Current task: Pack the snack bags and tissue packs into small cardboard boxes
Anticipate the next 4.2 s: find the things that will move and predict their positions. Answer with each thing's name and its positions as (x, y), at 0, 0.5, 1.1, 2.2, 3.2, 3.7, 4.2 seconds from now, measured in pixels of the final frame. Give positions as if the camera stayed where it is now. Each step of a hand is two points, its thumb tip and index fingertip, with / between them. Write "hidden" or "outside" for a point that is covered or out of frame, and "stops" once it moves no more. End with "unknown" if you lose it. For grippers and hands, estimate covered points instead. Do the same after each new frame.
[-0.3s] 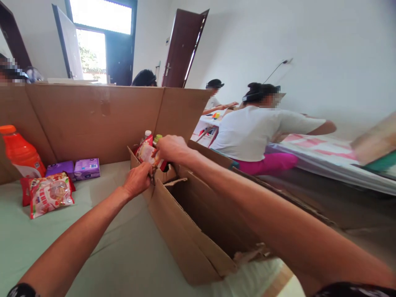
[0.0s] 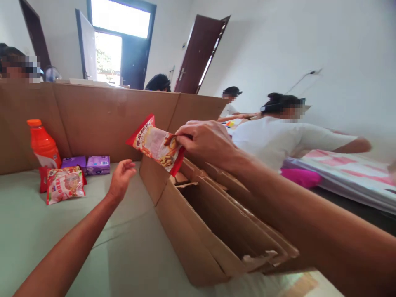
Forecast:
red-edged snack bag: (157, 145) (115, 218) (102, 194) (102, 180) stops
rice cracker bag: hidden hidden hidden hidden hidden (102, 169) (86, 151)
left hand: (133, 168)/(133, 162) (79, 218)/(87, 209) (73, 188)/(74, 188) (227, 204)/(250, 209) (140, 215)/(146, 216) (71, 235)/(77, 235) (69, 226)/(74, 225)
right hand: (179, 137)/(173, 142) (124, 194)/(124, 201) (114, 182)/(114, 184) unknown

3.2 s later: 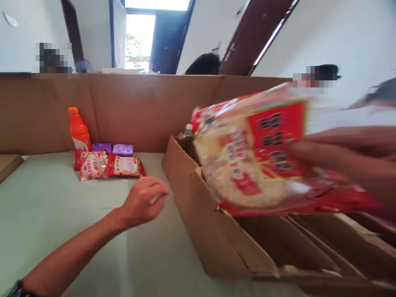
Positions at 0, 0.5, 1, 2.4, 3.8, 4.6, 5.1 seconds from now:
rice cracker bag: hidden (129, 154) (110, 138) stops
purple tissue pack: hidden hidden hidden hidden hidden (327, 205) (358, 207)
left hand: (162, 196)/(167, 198) (99, 204)/(104, 206) (98, 197)/(101, 197) (215, 156)/(222, 160) (161, 183)/(162, 178) (322, 193)/(337, 204) (336, 204)/(338, 203)

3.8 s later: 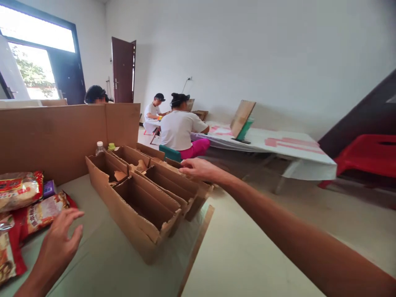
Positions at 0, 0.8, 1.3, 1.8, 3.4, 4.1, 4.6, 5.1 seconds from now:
purple tissue pack: hidden (176, 176) (183, 171) (136, 194) (46, 234) stops
beige and orange nut pouch: hidden hidden hidden hidden hidden hidden (139, 135) (46, 200)
left hand: (80, 224)/(83, 216) (167, 173)/(174, 176) (174, 176)/(174, 175) (123, 226)/(105, 179) (142, 161)/(146, 155) (146, 163)/(145, 158) (130, 155)/(136, 151) (26, 272)/(36, 255)
right hand: (180, 168)/(181, 173) (179, 180)/(182, 181) (183, 171)/(185, 168) (146, 194)/(133, 178) (144, 159)/(146, 159) unknown

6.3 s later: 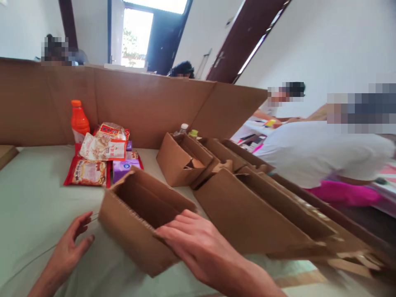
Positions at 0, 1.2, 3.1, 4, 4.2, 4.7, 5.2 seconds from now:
beige and orange nut pouch: (103, 148) (103, 148) (122, 259) (116, 268) (114, 276) (135, 262) (134, 267)
small cardboard box: (147, 219) (112, 203) (93, 199) stops
left hand: (92, 233)/(92, 215) (76, 227)/(72, 216) (108, 277)/(116, 245) (88, 263)/(93, 266) (88, 265)/(97, 246) (116, 288)/(119, 270) (121, 278)/(123, 262)
right hand: (168, 234)/(161, 243) (126, 156)/(130, 158) (151, 251)/(147, 255) (135, 269)/(135, 246) (124, 268)/(131, 284) (154, 262)/(150, 252) (147, 237)/(145, 232)

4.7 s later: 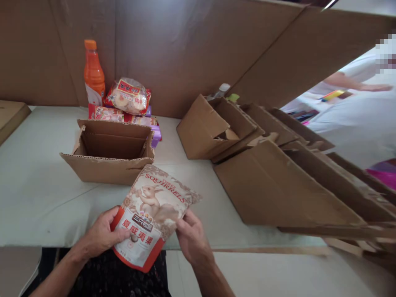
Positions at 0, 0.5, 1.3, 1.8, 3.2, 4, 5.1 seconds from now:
beige and orange nut pouch: (152, 216) (151, 220) (145, 226) (146, 233) (128, 220) (116, 236) (114, 123)
left hand: (134, 233)/(134, 220) (140, 227)/(139, 215) (117, 209)/(136, 220) (132, 240)/(142, 232) (121, 224)/(119, 221) (126, 231)/(121, 226) (95, 128)/(93, 123)
right hand: (172, 218)/(165, 210) (166, 197)/(161, 193) (164, 199)/(160, 191) (162, 201)/(159, 197) (147, 208)/(144, 198) (132, 215)/(136, 218) (132, 104)/(141, 112)

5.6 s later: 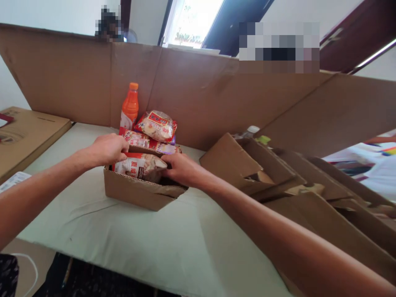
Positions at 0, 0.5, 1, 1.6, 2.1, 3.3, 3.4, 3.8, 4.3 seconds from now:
beige and orange nut pouch: (141, 167) (143, 175) (145, 166) (145, 166) (145, 166) hidden hidden hidden hidden
small cardboard box: (144, 183) (144, 183) (144, 183) (146, 180) (147, 180) (111, 200) (96, 203) (68, 176) (52, 131)
right hand: (163, 171)/(162, 173) (164, 184)/(157, 179) (190, 169)/(182, 165) (179, 181)/(168, 178) (184, 173)/(173, 169) (138, 209)/(127, 185) (126, 206)/(115, 184) (95, 172)/(94, 153) (73, 131)/(71, 112)

